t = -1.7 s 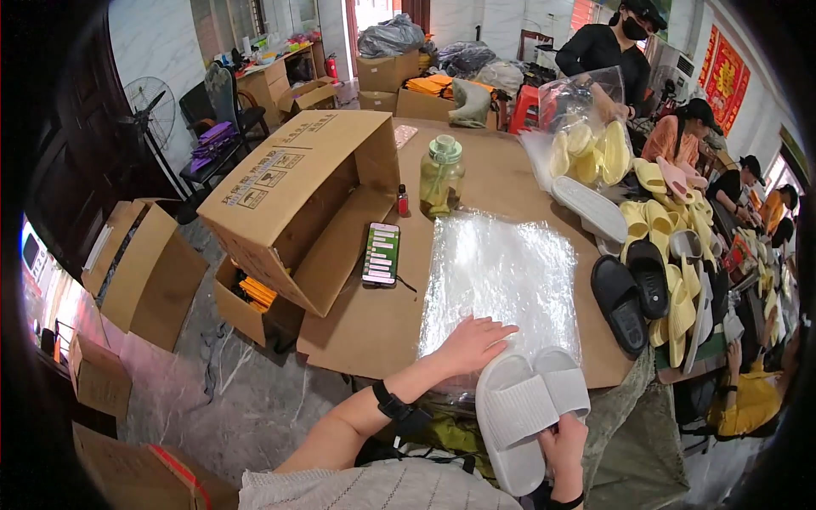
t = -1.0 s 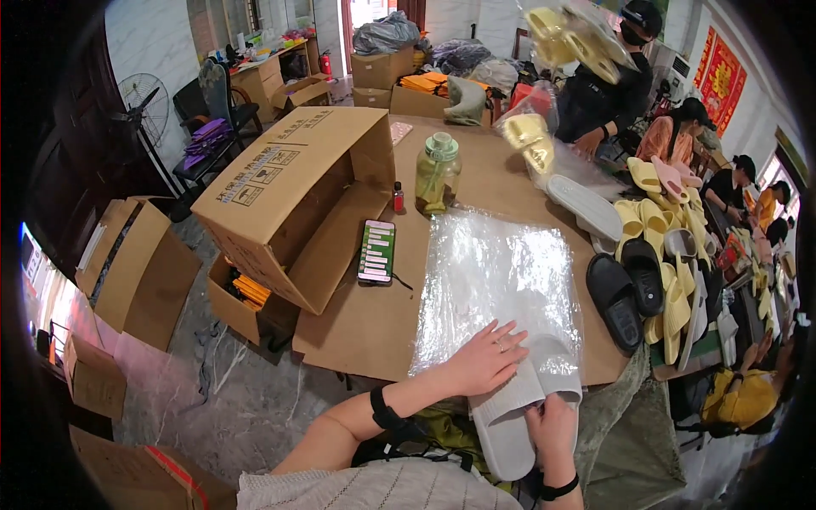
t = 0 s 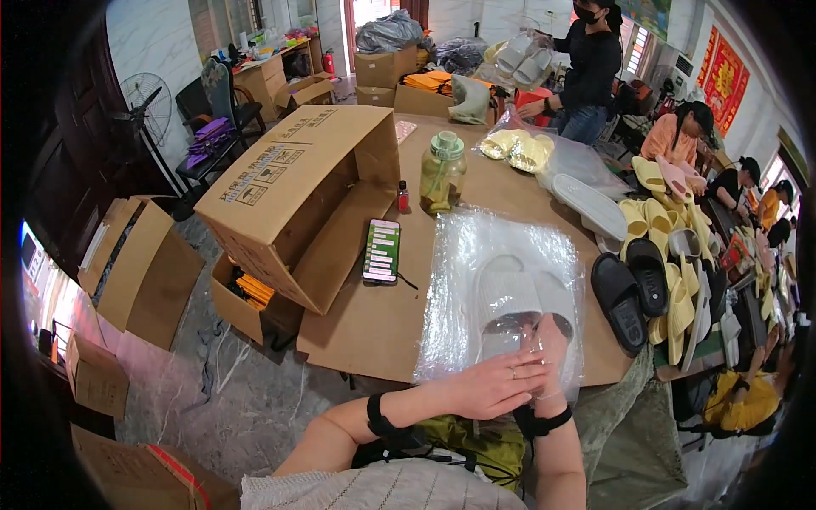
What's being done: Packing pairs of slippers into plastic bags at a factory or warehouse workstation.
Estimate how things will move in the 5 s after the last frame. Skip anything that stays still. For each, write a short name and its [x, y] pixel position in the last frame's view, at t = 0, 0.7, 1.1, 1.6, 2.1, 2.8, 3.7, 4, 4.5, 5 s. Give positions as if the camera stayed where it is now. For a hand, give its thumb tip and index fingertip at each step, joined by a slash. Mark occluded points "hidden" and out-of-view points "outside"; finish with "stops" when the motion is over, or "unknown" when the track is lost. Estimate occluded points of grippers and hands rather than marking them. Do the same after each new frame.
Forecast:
pair of light gray slippers: [520, 311] [521, 317] [521, 317] [521, 317] [518, 314] [549, 338] hidden hidden hidden hidden
clear plastic bag: [506, 306] [509, 313] [510, 313] [510, 315] [509, 312] [544, 341] hidden hidden hidden hidden
pair of black slippers: [631, 289] [631, 289] [631, 289] [631, 289] [631, 289] [631, 289] [631, 289] [639, 294] [612, 302] [584, 282]
left hand: [523, 396]/[546, 375] [485, 354]/[493, 307] [481, 356]/[489, 310] [477, 352]/[489, 311] [472, 353]/[483, 314] [471, 351]/[471, 312] [466, 351]/[467, 316] [471, 352]/[469, 317] stops
right hand: [526, 323]/[536, 331] [513, 423]/[514, 402] [541, 332]/[548, 333] [521, 332]/[547, 327] [522, 327]/[543, 334] [552, 343]/[557, 352] [627, 422]/[629, 424] [652, 321]/[660, 327] [629, 331]/[618, 343] [611, 334]/[598, 330]

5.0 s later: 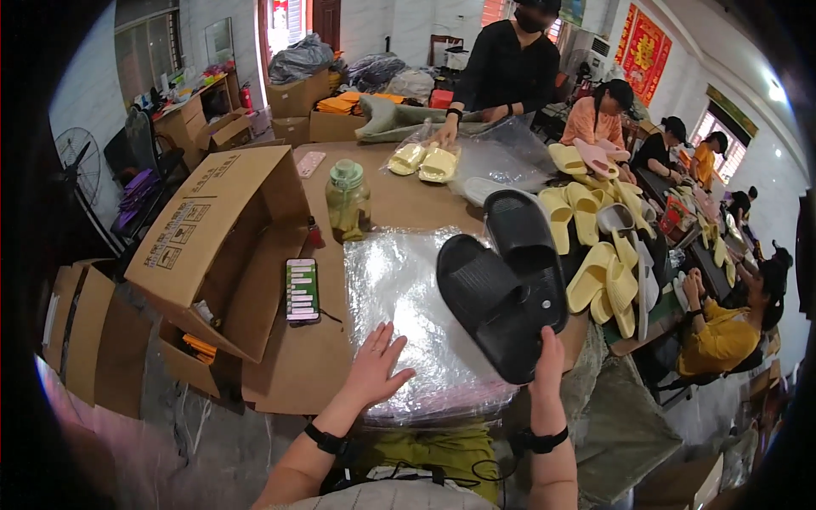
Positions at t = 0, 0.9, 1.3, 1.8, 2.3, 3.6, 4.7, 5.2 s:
pair of black slippers: [505, 283] [448, 341] [448, 339] [531, 361] [565, 410] [544, 413] [539, 414] [508, 407]
left hand: [412, 372]/[401, 338] [411, 371]/[400, 342] [408, 372]/[401, 339] [405, 380]/[403, 339] [419, 375]/[430, 339] [438, 373]/[439, 357] [438, 358]/[436, 358] [445, 361]/[450, 357]
right hand: [546, 326]/[533, 325] [500, 382]/[515, 396] [437, 338]/[459, 336] [537, 356]/[546, 364] [575, 407]/[576, 399] [553, 422]/[558, 408] [547, 426]/[557, 408] [501, 428]/[516, 431]

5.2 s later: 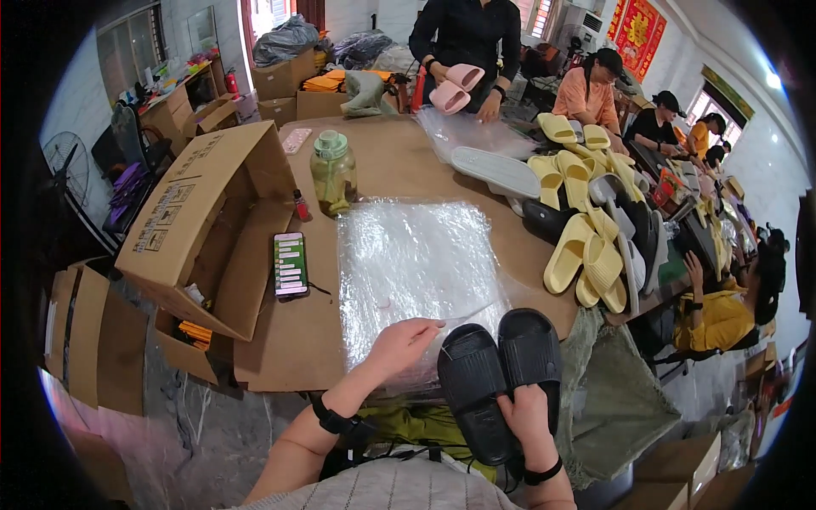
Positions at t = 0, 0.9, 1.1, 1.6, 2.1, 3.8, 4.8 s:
pair of black slippers: [501, 376] [456, 319] [455, 295] [453, 296] [450, 298] [563, 404] hidden
clear plastic bag: [421, 287] [426, 295] [430, 297] [435, 301] [433, 304] [565, 402] hidden
pair of light gray slippers: [629, 236] [629, 236] [629, 236] [629, 236] [629, 236] [629, 236] [613, 215]
left hand: [434, 329]/[440, 325] [458, 380]/[476, 359] [453, 391]/[477, 373] [430, 378]/[449, 351] [407, 353]/[398, 305] [401, 351]/[388, 305] [403, 350]/[385, 307]
right hand: [495, 398]/[510, 400] [459, 328]/[471, 326] [448, 290]/[464, 292] [452, 347]/[466, 311] [474, 314]/[482, 313] [563, 403]/[564, 411] [582, 238]/[590, 232]

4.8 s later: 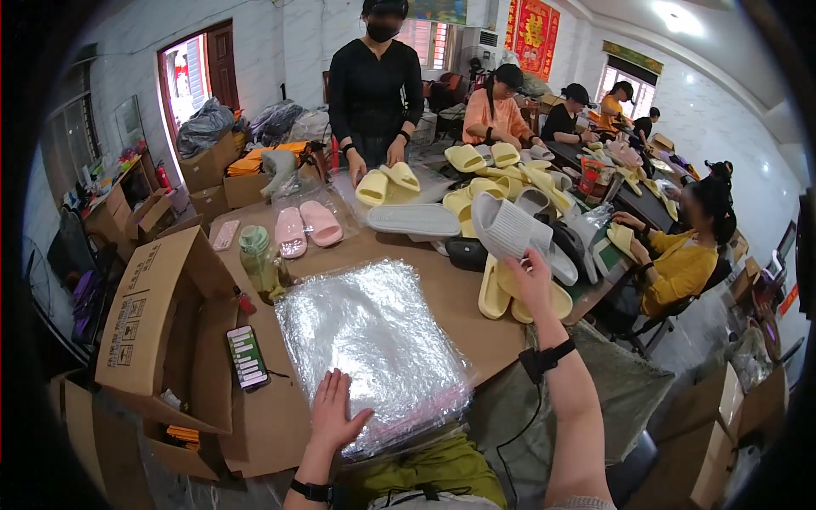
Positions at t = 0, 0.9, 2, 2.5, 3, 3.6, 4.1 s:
pair of light gray slippers: [520, 236] [397, 346] [402, 339] [410, 340] [407, 346] [400, 345] [399, 347]
right hand: [508, 261]/[515, 252] [412, 381]/[417, 363] [354, 408]/[346, 399] [439, 334]/[448, 308] [413, 352]/[416, 333] [410, 350]/[412, 337] [417, 354]/[418, 339]

